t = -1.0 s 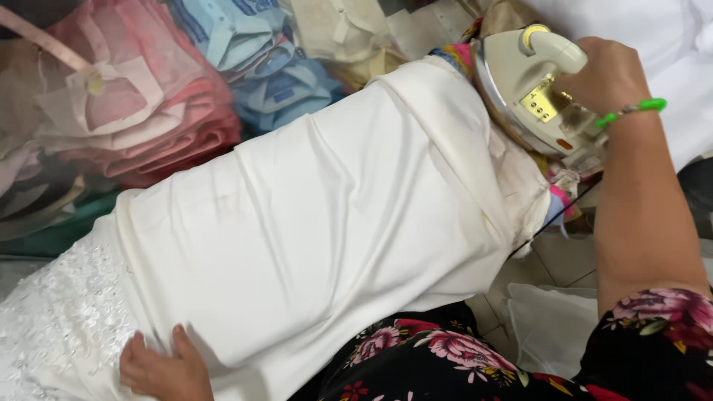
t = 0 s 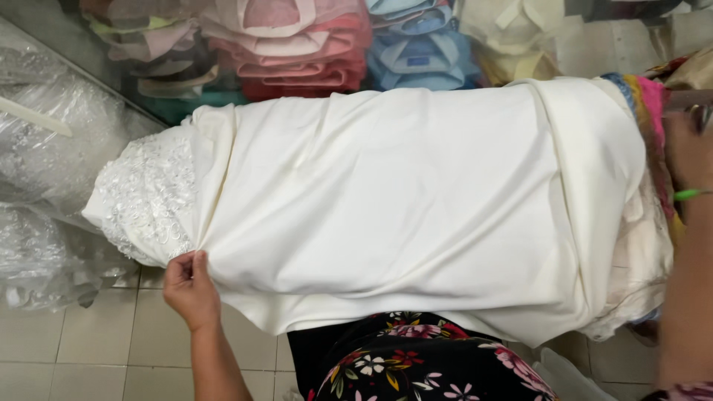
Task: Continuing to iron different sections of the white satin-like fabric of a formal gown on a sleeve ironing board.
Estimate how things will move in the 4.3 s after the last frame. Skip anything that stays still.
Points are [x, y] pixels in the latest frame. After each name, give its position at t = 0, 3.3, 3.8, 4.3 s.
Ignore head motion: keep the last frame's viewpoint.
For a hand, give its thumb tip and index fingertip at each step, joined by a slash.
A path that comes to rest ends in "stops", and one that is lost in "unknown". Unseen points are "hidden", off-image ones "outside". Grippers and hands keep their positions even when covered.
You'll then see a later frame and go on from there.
white satin gown with beaded bodice: [373, 206] [379, 214] [376, 207] [348, 210]
left hand: [201, 258]/[199, 261] [245, 259]/[237, 262] [186, 249]/[158, 262] [133, 246]/[136, 251]

